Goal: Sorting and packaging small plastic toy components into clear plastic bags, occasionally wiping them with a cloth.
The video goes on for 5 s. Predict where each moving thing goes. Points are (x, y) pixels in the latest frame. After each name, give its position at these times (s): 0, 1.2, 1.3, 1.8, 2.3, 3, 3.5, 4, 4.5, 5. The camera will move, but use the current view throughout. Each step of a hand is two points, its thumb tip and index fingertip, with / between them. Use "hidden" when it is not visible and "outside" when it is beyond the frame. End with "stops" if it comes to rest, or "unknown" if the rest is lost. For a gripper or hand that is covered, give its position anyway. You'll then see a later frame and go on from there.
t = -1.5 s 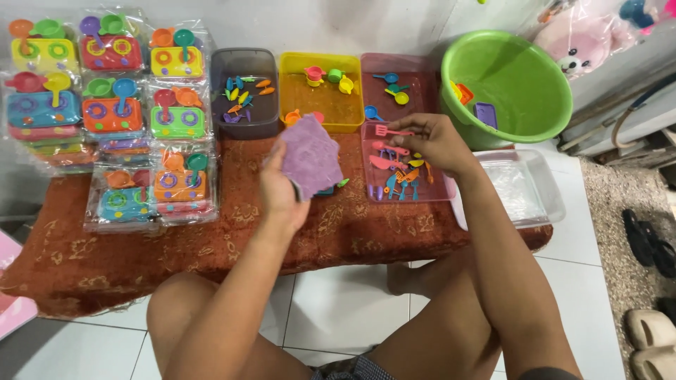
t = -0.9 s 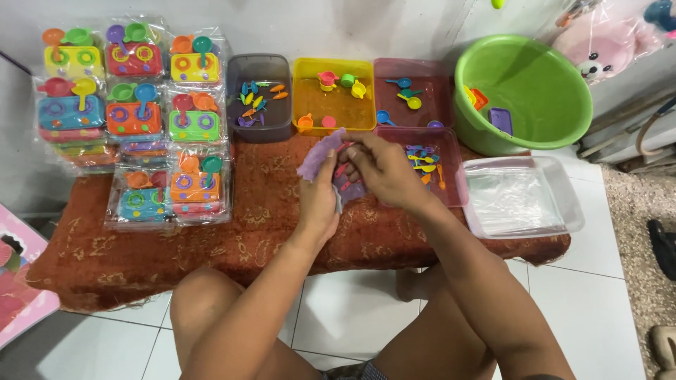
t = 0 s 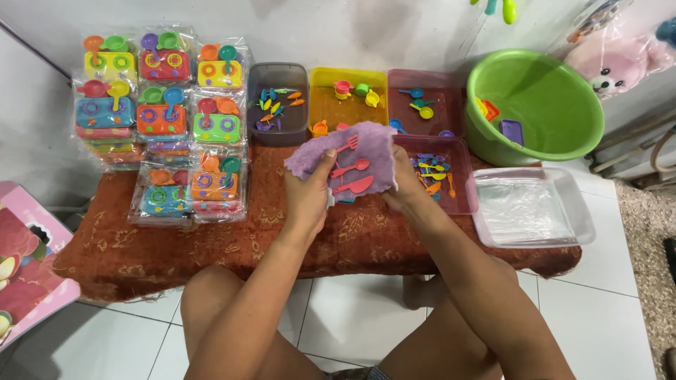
purple and white cloth: (343, 160) (363, 164) (363, 166) (353, 162) (354, 161) (350, 154) (357, 157) (358, 156) (353, 153) (351, 150)
left hand: (340, 152)/(329, 145) (350, 160)/(347, 147) (349, 165)/(346, 151) (343, 158)/(336, 140) (348, 163)/(340, 146) (347, 162)/(342, 151) (351, 161)/(346, 157) (353, 161)/(348, 157) (350, 160)/(346, 154) (361, 166)/(348, 152)
right hand: (366, 158)/(359, 152) (372, 144)/(374, 148) (372, 142)/(372, 148) (362, 157)/(363, 159) (363, 159)/(367, 146) (359, 156)/(363, 149) (368, 156)/(370, 158) (370, 152)/(375, 158) (368, 151)/(367, 153) (382, 141)/(376, 149)

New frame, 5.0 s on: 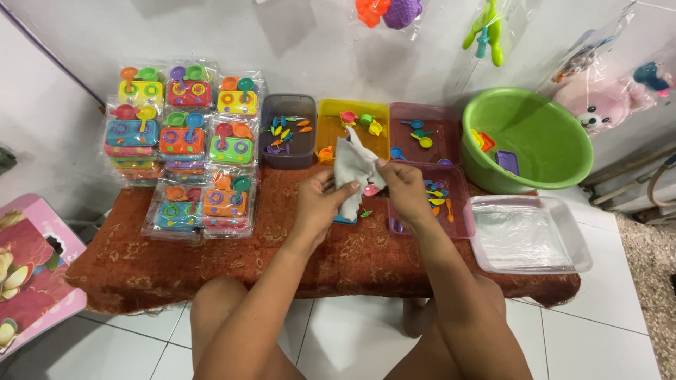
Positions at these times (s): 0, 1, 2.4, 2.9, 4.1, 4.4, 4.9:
purple and white cloth: (353, 172) (348, 168) (348, 179) (354, 191) (354, 180) stops
pink toy cutlery set: hidden (359, 163) (368, 178) (373, 183) (365, 172) (368, 167) (370, 164)
left hand: (361, 186)/(351, 173) (354, 179)/(340, 169) (310, 163)/(334, 164) (328, 168)/(348, 171) (354, 189)/(335, 161) (359, 191)/(344, 170) (361, 189)/(349, 177)
right hand: (382, 165)/(376, 172) (372, 173)/(378, 171) (375, 179)/(378, 170) (377, 184)/(379, 175) (380, 178)/(371, 172) (366, 187)/(369, 180) (364, 186)/(372, 178)

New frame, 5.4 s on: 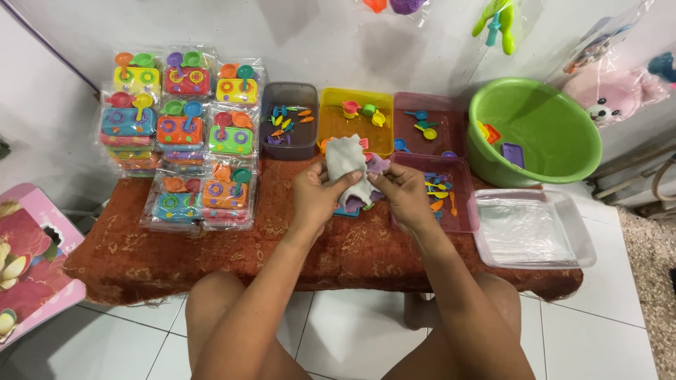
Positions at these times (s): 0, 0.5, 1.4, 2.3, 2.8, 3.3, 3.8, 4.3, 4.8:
purple and white cloth: (352, 173) (354, 174) (363, 181) (366, 194) (364, 181) (362, 188) (360, 189) (358, 193) (357, 182)
pink toy cutlery set: (367, 153) (370, 153) (374, 179) (374, 174) (375, 171) hidden hidden hidden hidden
left hand: (362, 175)/(347, 167) (362, 181)/(351, 171) (361, 172)/(354, 174) (365, 183)/(364, 188) (352, 168)/(353, 187) (358, 171)/(356, 174) (358, 172)/(355, 172) (362, 175)/(355, 175) (354, 168)/(346, 158)
right hand: (366, 175)/(371, 170) (368, 174)/(371, 167) (385, 175)/(380, 165) (378, 183)/(376, 170) (389, 171)/(386, 168) (372, 169)/(375, 165) (368, 175)/(373, 172) stops

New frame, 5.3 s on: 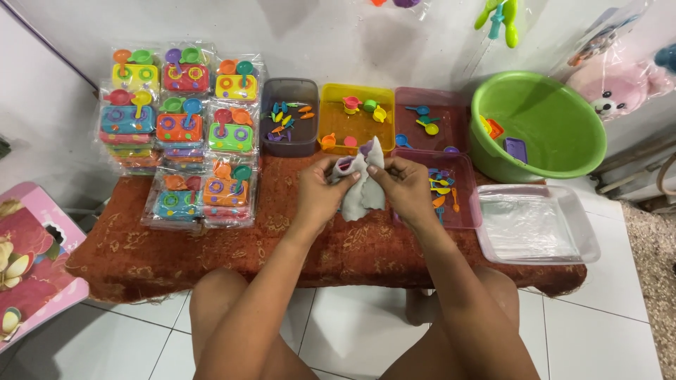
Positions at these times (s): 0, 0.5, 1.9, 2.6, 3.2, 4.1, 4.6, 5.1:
purple and white cloth: (360, 180) (362, 177) (356, 169) (360, 161) (361, 159) (359, 171) (354, 172) (362, 180)
left hand: (362, 175)/(353, 162) (357, 177)/(351, 157) (352, 168)/(342, 151) (359, 172)/(350, 161) (362, 170)/(353, 164) (361, 168)/(355, 173) (342, 154)/(341, 153) (355, 165)/(350, 158)

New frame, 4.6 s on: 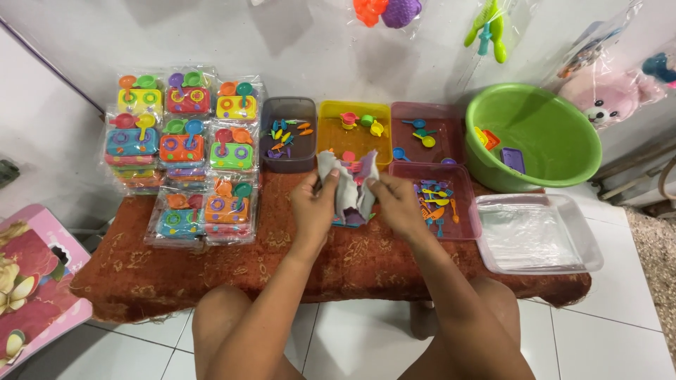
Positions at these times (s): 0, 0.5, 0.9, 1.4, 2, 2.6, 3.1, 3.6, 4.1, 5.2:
purple and white cloth: (350, 188) (358, 196) (354, 197) (354, 200) (350, 195) (303, 179) (300, 172) (306, 207) (303, 204) (274, 210)
pink toy cutlery set: hidden hidden hidden (369, 188) (370, 180) (361, 204) (343, 215) stops
clear plastic bag: hidden hidden hidden hidden hidden hidden hidden hidden (532, 237) (394, 221)
left hand: (337, 171)/(337, 170) (350, 181)/(346, 174) (356, 181)/(347, 181) (355, 180)/(348, 181) (337, 167)/(347, 181) (280, 156)/(281, 146) (299, 181)/(300, 171) (305, 203)/(300, 199) (307, 197)/(295, 182) (392, 218)/(385, 189)
right hand: (368, 182)/(365, 193) (364, 180)/(366, 179) (367, 180)/(364, 181) (376, 177)/(380, 163) (379, 176)/(377, 177) (376, 185)/(376, 185) (363, 197)/(359, 191) (492, 185)/(479, 182) (487, 237)/(495, 232) (411, 209)/(410, 216)

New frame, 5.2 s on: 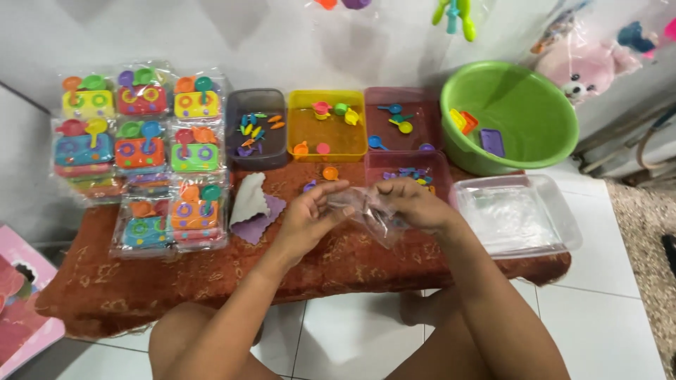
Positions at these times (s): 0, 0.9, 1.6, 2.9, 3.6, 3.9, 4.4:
blue toy stove: (319, 212) (319, 212) (319, 212) (356, 182) (353, 196) (353, 192) (372, 148)
clear plastic bag: (368, 211) (301, 203) (306, 183) (305, 194) (333, 191) (324, 204) (336, 194)
left hand: (354, 212)/(347, 181) (278, 182)/(276, 178) (275, 172)/(278, 163) (284, 173)/(288, 161) (318, 178)/(300, 153) (317, 181)/(314, 166) (327, 191)/(323, 179)
right hand: (374, 201)/(373, 208) (327, 207)/(314, 201) (315, 221)/(313, 200) (342, 169)/(345, 165) (345, 166)/(341, 178) (344, 166)/(343, 175) (370, 145)/(374, 131)

